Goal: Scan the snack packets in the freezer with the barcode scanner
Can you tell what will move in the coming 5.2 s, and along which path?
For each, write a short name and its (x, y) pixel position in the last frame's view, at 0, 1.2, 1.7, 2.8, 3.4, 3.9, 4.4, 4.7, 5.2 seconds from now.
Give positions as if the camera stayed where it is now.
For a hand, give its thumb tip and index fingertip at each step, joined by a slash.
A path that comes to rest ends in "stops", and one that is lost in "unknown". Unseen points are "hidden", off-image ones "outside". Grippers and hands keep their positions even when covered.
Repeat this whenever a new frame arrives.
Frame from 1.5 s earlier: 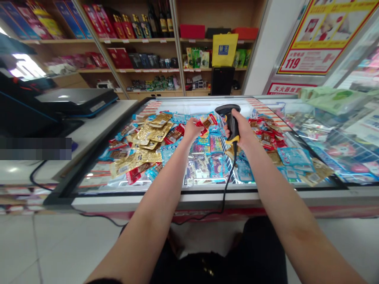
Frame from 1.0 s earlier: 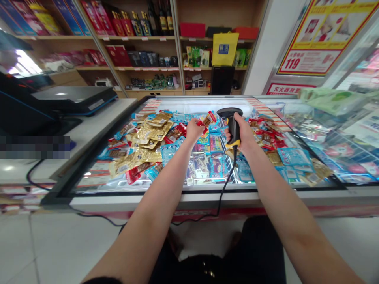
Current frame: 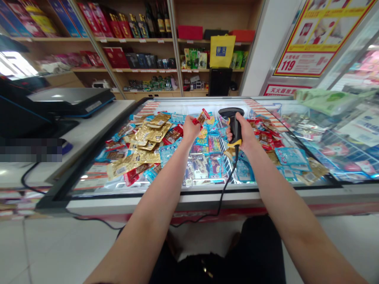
black and yellow barcode scanner: (235, 125) (257, 120) (250, 122) (232, 125) (232, 126) (234, 124) (243, 119) (254, 119) (258, 118)
red snack packet: (202, 118) (164, 123) (164, 123) (164, 123) (164, 123) (164, 123) hidden hidden hidden
blue snack packet with clear window: hidden (236, 120) (210, 119) (202, 121) (203, 121) (197, 119) (170, 116) (161, 119) (161, 119)
left hand: (197, 125)/(195, 120) (231, 116)/(230, 117) (208, 127)/(208, 124) (198, 117)/(198, 118) (200, 118)/(198, 120) (195, 115)/(194, 117) (171, 116)/(165, 109) (194, 117)/(191, 112) (225, 137)/(220, 127)
right hand: (237, 113)/(230, 122) (263, 106)/(254, 118) (253, 111)/(246, 119) (229, 115)/(228, 125) (228, 116)/(226, 125) (230, 113)/(228, 123) (243, 107)/(237, 117) (253, 107)/(247, 116) (259, 105)/(252, 114)

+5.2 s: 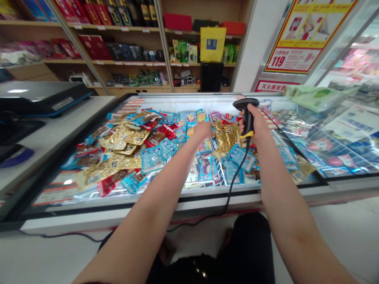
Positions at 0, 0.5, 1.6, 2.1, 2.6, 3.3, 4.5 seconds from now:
black and yellow barcode scanner: (248, 117) (238, 120) (210, 122) (211, 123) (211, 123) (225, 118) (259, 112)
light blue snack packet: hidden (201, 122) (188, 120) (188, 120) (188, 119) (159, 110) (145, 117)
left hand: (214, 136)/(210, 126) (198, 127)/(196, 119) (185, 126)/(182, 122) (185, 126)/(182, 122) (185, 126)/(182, 122) (154, 114)/(152, 103) (251, 172)/(251, 156)
right hand: (248, 103)/(241, 113) (236, 107)/(232, 117) (211, 111)/(206, 120) (211, 111)/(205, 119) (211, 111)/(204, 119) (226, 105)/(220, 114) (265, 100)/(252, 109)

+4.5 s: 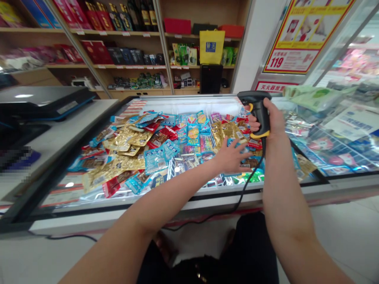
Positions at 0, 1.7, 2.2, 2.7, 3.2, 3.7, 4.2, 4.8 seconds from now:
black and yellow barcode scanner: (259, 112) (213, 127) (213, 132) (214, 132) (218, 128) (225, 126) (230, 123) (216, 130)
light blue snack packet: (236, 146) (184, 121) (183, 121) (183, 120) (161, 113) (151, 117) (139, 120) (139, 120)
light blue snack packet: hidden (197, 144) (197, 144) (197, 144) (197, 144) (197, 144) (197, 140) (188, 121)
left hand: (252, 171)/(252, 156) (184, 125)/(180, 115) (181, 123)/(177, 110) (181, 123)/(177, 109) (156, 112)/(157, 104) (154, 114)/(148, 108) (200, 145)/(195, 131) (188, 124)/(184, 113)
right hand: (264, 100)/(252, 109) (209, 117)/(207, 126) (207, 121)/(207, 133) (208, 122)/(209, 135) (214, 117)/(212, 128) (224, 115)/(220, 124) (229, 112)/(223, 119) (211, 122)/(210, 128)

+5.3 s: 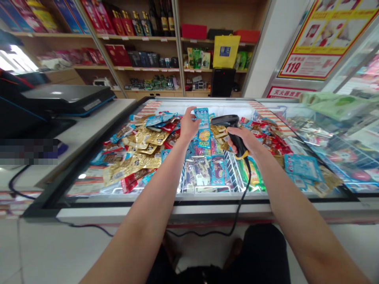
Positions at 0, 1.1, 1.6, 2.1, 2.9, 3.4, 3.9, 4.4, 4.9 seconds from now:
black and yellow barcode scanner: (233, 133) (234, 134) (241, 130) (249, 127) (259, 121) (248, 125) (227, 129) (224, 132) (223, 133)
light blue snack packet: (201, 118) (199, 118) (144, 117) (151, 120) stops
gold snack packet: hidden hidden (217, 126) (217, 126) (233, 122) (213, 121) (196, 117) stops
left hand: (198, 121)/(197, 109) (195, 121)/(195, 107) (157, 119)/(150, 117) (186, 114)/(182, 108) (230, 128)/(225, 117) (206, 124)/(208, 121) (192, 119)/(192, 118) (192, 124)/(193, 119) (191, 124)/(193, 119)
right hand: (227, 129)/(227, 134) (227, 129)/(227, 134) (236, 123)/(235, 128) (250, 118)/(242, 124) (260, 110)/(253, 118) (244, 117)/(240, 123) (218, 126)/(221, 129) (216, 133)/(223, 138) (215, 136)/(223, 141)

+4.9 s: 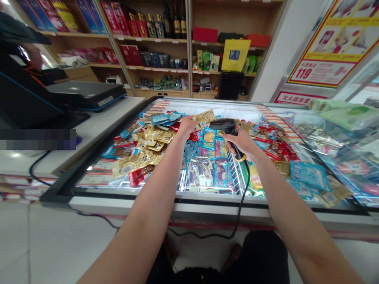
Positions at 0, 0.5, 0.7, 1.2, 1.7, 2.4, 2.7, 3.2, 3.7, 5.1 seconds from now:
black and yellow barcode scanner: (230, 135) (231, 136) (233, 133) (249, 128) (250, 131) (256, 131) (249, 133) (226, 132) (224, 135) (226, 135)
gold snack packet: (204, 119) (203, 120) (203, 120) hidden hidden (163, 118) (163, 118) hidden hidden hidden
gold snack packet: hidden hidden hidden (228, 132) (228, 132) (232, 126) (222, 125) (203, 120) stops
left hand: (198, 125)/(201, 120) (200, 124)/(201, 121) (197, 124)/(199, 115) (170, 114)/(168, 110) (191, 115)/(185, 109) (229, 133)/(222, 125) (215, 126)/(215, 123) (197, 121)/(200, 119) (194, 121)/(196, 117) (194, 121)/(197, 117)
right hand: (222, 137)/(229, 143) (222, 138)/(230, 143) (225, 134)/(231, 139) (243, 124)/(245, 127) (242, 127)/(246, 132) (248, 126)/(251, 132) (240, 129)/(246, 134) (218, 133)/(224, 134) (217, 137)/(223, 139) (218, 138)/(225, 144)

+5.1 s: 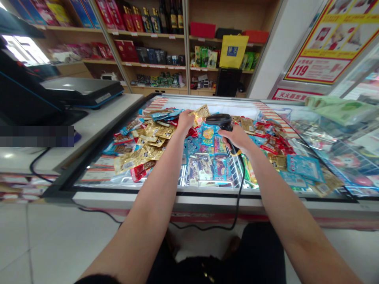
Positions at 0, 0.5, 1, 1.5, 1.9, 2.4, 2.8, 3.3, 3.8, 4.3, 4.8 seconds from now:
black and yellow barcode scanner: (225, 130) (225, 130) (224, 130) (225, 131) (225, 131) (240, 124) (249, 123) (263, 119) (262, 119) (253, 121) (222, 121)
gold snack packet: (200, 115) (201, 115) (201, 115) (202, 114) (202, 115) (177, 118) (186, 135) (186, 131) (185, 127) (185, 127) hidden
gold snack packet: hidden hidden hidden hidden hidden hidden hidden hidden (241, 123) (219, 123) (191, 119)
left hand: (193, 118)/(196, 113) (193, 117)/(197, 114) (193, 118)/(197, 113) (194, 117)/(196, 114) (194, 118)/(197, 114) (168, 114)/(169, 110) (191, 126)/(180, 113) (207, 114)/(200, 101) (238, 133)/(234, 126) (216, 124)/(217, 120) (189, 115)/(188, 113)
right hand: (218, 133)/(224, 139) (219, 135)/(223, 133) (219, 135)/(223, 136) (219, 136)/(224, 135) (220, 137)/(227, 139) (232, 126)/(237, 126) (241, 123)/(245, 124) (255, 118)/(259, 121) (254, 117)/(258, 120) (245, 120)/(250, 122) (215, 119)/(219, 121)

